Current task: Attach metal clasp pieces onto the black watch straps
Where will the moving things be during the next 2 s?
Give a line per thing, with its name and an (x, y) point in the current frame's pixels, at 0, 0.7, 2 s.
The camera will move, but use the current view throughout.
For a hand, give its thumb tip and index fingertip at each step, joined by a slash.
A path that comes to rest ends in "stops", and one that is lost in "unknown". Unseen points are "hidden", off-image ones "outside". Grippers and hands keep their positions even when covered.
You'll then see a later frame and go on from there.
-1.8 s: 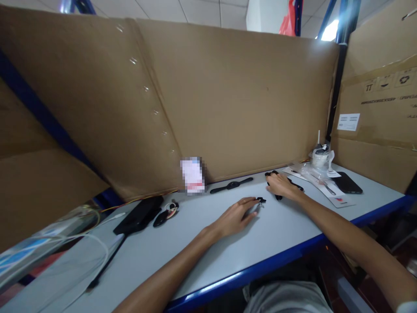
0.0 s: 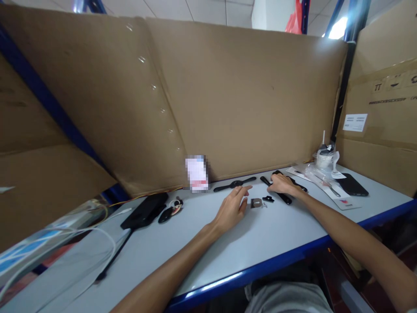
black smartwatch with strap: (276, 190) (254, 188) (248, 183)
left hand: (245, 199)/(254, 188) (252, 188)/(254, 199) (242, 199)/(243, 198)
right hand: (269, 189)/(272, 184) (251, 178)/(255, 183) (246, 185)/(245, 193)

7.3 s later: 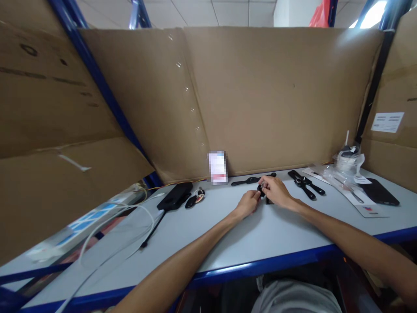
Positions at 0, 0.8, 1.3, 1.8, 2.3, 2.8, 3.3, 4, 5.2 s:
black smartwatch with strap: (261, 189) (268, 193) (269, 193) (265, 189) (269, 198) (254, 184) (252, 183) (253, 186) (255, 182)
square metal clasp plate: (269, 201) (269, 201) (269, 201) (269, 201) (269, 201) (269, 201) (269, 201) (279, 197) (280, 196)
square metal clasp plate: hidden hidden hidden hidden hidden (288, 177) (273, 192) hidden (288, 198)
left hand: (264, 189)/(260, 201) (267, 193)/(260, 204) (266, 193)/(259, 205) (262, 189)/(257, 202) (269, 197)/(258, 208) (253, 190)/(249, 198) (245, 192)/(246, 189) (249, 189)/(253, 188) (246, 191)/(255, 188)
right hand: (265, 189)/(259, 186) (280, 176)/(278, 176) (281, 175)/(280, 175) (291, 183)/(289, 184) (268, 200)/(267, 199) (287, 175)/(286, 178) (273, 193)/(270, 192) (283, 196)/(278, 197) (301, 176)/(306, 179)

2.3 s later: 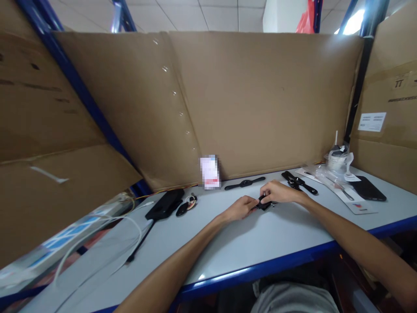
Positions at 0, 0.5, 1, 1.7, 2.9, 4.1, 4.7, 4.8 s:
black smartwatch with strap: (263, 201) (247, 186) (245, 186) (246, 189) (247, 185) stops
square metal clasp plate: (265, 206) (265, 206) (265, 206) (273, 199) stops
square metal clasp plate: hidden (282, 178) (267, 194) hidden (282, 199) stops
left hand: (263, 199)/(252, 211) (247, 193)/(243, 201) (239, 195)/(240, 192) (243, 192)/(247, 191) (240, 195)/(249, 191) (243, 194)/(250, 194) stops
right hand: (262, 202)/(261, 202) (280, 177)/(280, 179) (267, 195)/(264, 194) (277, 197)/(272, 199) (295, 177)/(300, 179) (292, 181)/(298, 180) (294, 182)/(300, 180) (295, 181)/(300, 179)

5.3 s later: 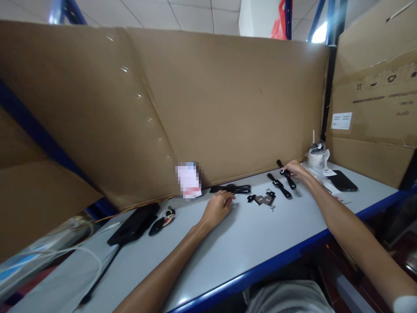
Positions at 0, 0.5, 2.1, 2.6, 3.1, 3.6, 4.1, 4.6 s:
black smartwatch with strap: (286, 174) (245, 192) (242, 192) (235, 188) (239, 191) (240, 194) stops
left hand: (228, 200)/(235, 200) (244, 192)/(249, 202) (242, 195)/(241, 208) (236, 196)/(237, 201) (239, 203)/(242, 200) unknown
right hand: (279, 170)/(282, 170) (246, 183)/(250, 183) (238, 186)/(243, 193) (237, 184)/(241, 196) (238, 192)/(239, 198) (243, 194)/(242, 194) (246, 192)/(238, 193) (250, 193)/(241, 197)

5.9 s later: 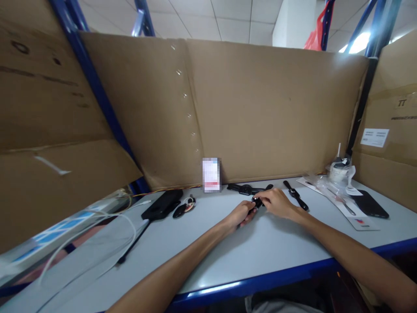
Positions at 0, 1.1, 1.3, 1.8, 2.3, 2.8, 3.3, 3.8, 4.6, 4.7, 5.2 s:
black smartwatch with strap: (258, 201) (257, 202) (257, 202) (256, 204) (256, 201) (256, 202) (259, 200) (262, 206) (263, 205) (263, 204) (266, 206)
left hand: (257, 201)/(254, 212) (258, 203)/(254, 213) (259, 203)/(254, 213) (256, 205)/(255, 213) (256, 204)/(254, 211) (256, 203)/(253, 211) (258, 203)/(254, 212) (262, 208)/(254, 217) (265, 210)/(254, 218) stops
right hand: (265, 197)/(254, 198) (258, 201)/(255, 200) (259, 202)/(255, 200) (262, 200)/(255, 200) (261, 200)/(255, 202) (261, 201)/(259, 203) (281, 198)/(280, 199) (264, 202)/(264, 199) (259, 204)/(262, 204) (259, 203)/(263, 204) (275, 175)/(278, 176)

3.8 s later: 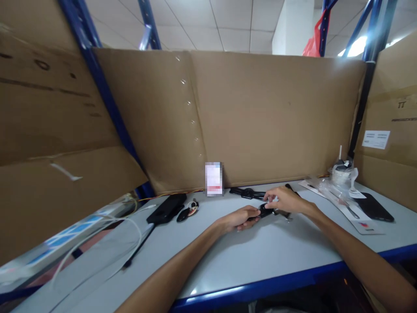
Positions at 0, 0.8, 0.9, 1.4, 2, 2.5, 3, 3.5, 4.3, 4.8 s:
black smartwatch with strap: (265, 210) (265, 209) (265, 208) (268, 210) (245, 194) (242, 197) (242, 199) (243, 207) (248, 200) (248, 200)
square metal clasp plate: hidden hidden hidden (281, 183) (301, 189) (307, 192) (310, 194) (288, 200) (284, 207) (286, 207)
left hand: (264, 212)/(256, 221) (267, 214)/(256, 222) (268, 215)/(255, 222) (267, 214)/(253, 222) (242, 195)/(232, 206) (242, 197)/(232, 208) (242, 199)/(232, 210) (243, 203)/(233, 209) (243, 203)/(242, 200) (247, 205)/(250, 196)
right hand: (266, 206)/(266, 203) (261, 208)/(264, 208) (261, 207)/(265, 208) (277, 178)/(279, 180) (299, 187)/(301, 189) (304, 188)/(305, 191) (307, 191)/(309, 193) (283, 196)/(287, 198) (285, 206)/(281, 206) (294, 188)/(290, 190)

